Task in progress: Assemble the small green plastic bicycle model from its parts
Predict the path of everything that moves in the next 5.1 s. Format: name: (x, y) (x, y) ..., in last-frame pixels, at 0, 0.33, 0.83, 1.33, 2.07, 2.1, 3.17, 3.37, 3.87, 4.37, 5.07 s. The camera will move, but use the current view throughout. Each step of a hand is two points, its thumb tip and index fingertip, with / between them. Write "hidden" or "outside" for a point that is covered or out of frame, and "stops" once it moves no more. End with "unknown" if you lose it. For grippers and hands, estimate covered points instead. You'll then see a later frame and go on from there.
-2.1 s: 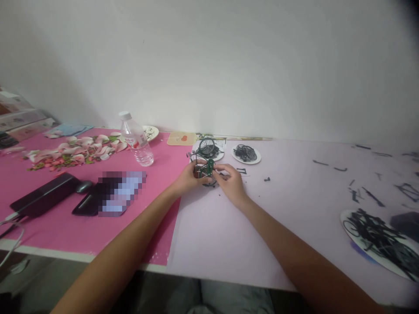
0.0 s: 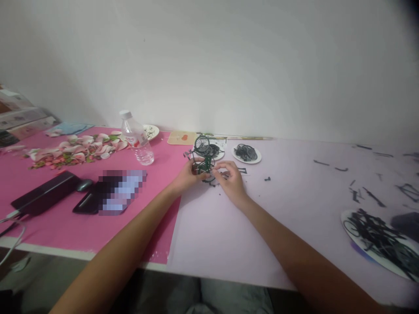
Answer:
green plastic bicycle model: (203, 158) (203, 157) (203, 157) (191, 145) (257, 127) (258, 128) (203, 146) (207, 151) (203, 151) (190, 154) (191, 157)
small spoked bicycle wheel: (205, 169) (205, 168) (205, 170) (202, 157) (281, 139) (282, 140) (212, 160) (213, 166) (219, 169) (210, 192) (209, 193)
left hand: (211, 176)/(205, 161) (212, 174)/(205, 159) (212, 175)/(205, 159) (206, 162)/(196, 149) (289, 141)/(260, 127) (289, 143)/(260, 128) (215, 162)/(207, 148) (215, 166)/(210, 154) (204, 159)/(206, 156) (194, 157)/(193, 155) (196, 158)/(194, 157)
right hand: (215, 170)/(215, 170) (213, 172)/(213, 171) (217, 170)/(216, 172) (210, 179)/(207, 179) unknown

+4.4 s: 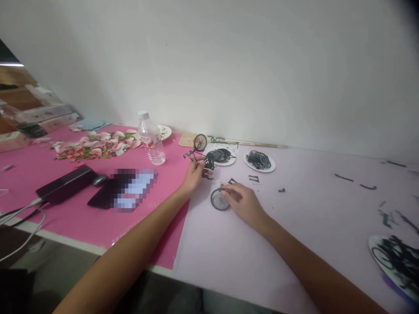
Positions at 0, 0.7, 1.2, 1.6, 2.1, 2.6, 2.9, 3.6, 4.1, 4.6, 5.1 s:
right hand: (224, 191)/(221, 187) (226, 190)/(219, 188) (225, 192)/(217, 187) (221, 195)/(218, 195) (222, 197)/(217, 197) (222, 199)/(214, 197) (217, 204)/(209, 204) (223, 197)/(220, 196) (222, 198)/(217, 195) (221, 199)/(216, 195) (217, 209)/(213, 195)

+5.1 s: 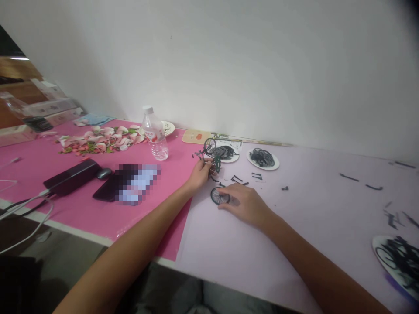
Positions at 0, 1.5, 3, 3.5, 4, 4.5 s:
green plastic bicycle model: (209, 158) (210, 159) (214, 155) (224, 162) (229, 169) (229, 170)
small spoked bicycle wheel: (220, 195) (219, 197) (228, 191) (249, 175) (247, 179) (247, 179)
left hand: (212, 161)/(213, 161) (212, 160)/(212, 161) (216, 162)/(216, 158) (225, 168)/(224, 165) (231, 173)/(231, 171) (231, 176)/(232, 173)
right hand: (220, 205)/(217, 192) (220, 196)/(215, 190) (226, 194)/(228, 184) (246, 171)/(247, 169) (244, 173)/(240, 171) (238, 176)/(238, 175)

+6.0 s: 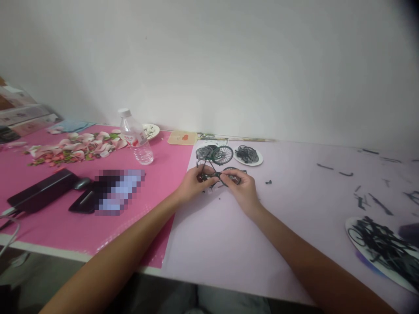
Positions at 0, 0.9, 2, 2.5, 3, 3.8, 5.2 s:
left hand: (219, 178)/(213, 174) (216, 178)/(215, 170) (210, 176)/(213, 173) (211, 183)/(215, 174) (211, 183)/(216, 175) (216, 179)/(218, 175) (219, 183)/(216, 170)

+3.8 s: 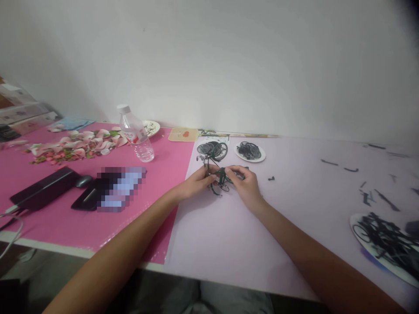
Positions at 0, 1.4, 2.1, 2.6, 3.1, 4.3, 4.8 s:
green plastic bicycle model: (216, 168) (217, 166) (218, 166) (223, 165) (222, 166) (222, 165) (225, 165)
left hand: (218, 175)/(220, 172) (221, 179)/(218, 167) (224, 177)/(221, 162) (222, 176)/(223, 169) stops

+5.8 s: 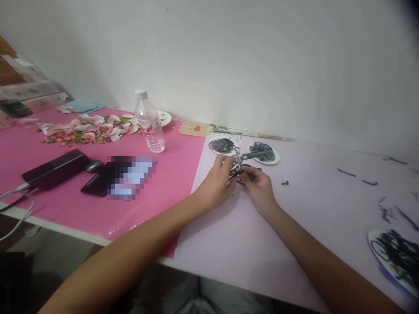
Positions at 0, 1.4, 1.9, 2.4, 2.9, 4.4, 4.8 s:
small spoked bicycle wheel: (245, 174) (244, 182) stops
left hand: (235, 178)/(240, 165) (237, 178)/(240, 165) (242, 181)/(246, 172) (244, 180)/(244, 168) (245, 181)/(243, 166) (243, 184)/(246, 166) (241, 185)/(246, 167)
right hand: (240, 171)/(240, 170) (241, 170)/(240, 164) (245, 167)/(241, 161) (242, 172)/(238, 161) (242, 171)/(239, 162) stops

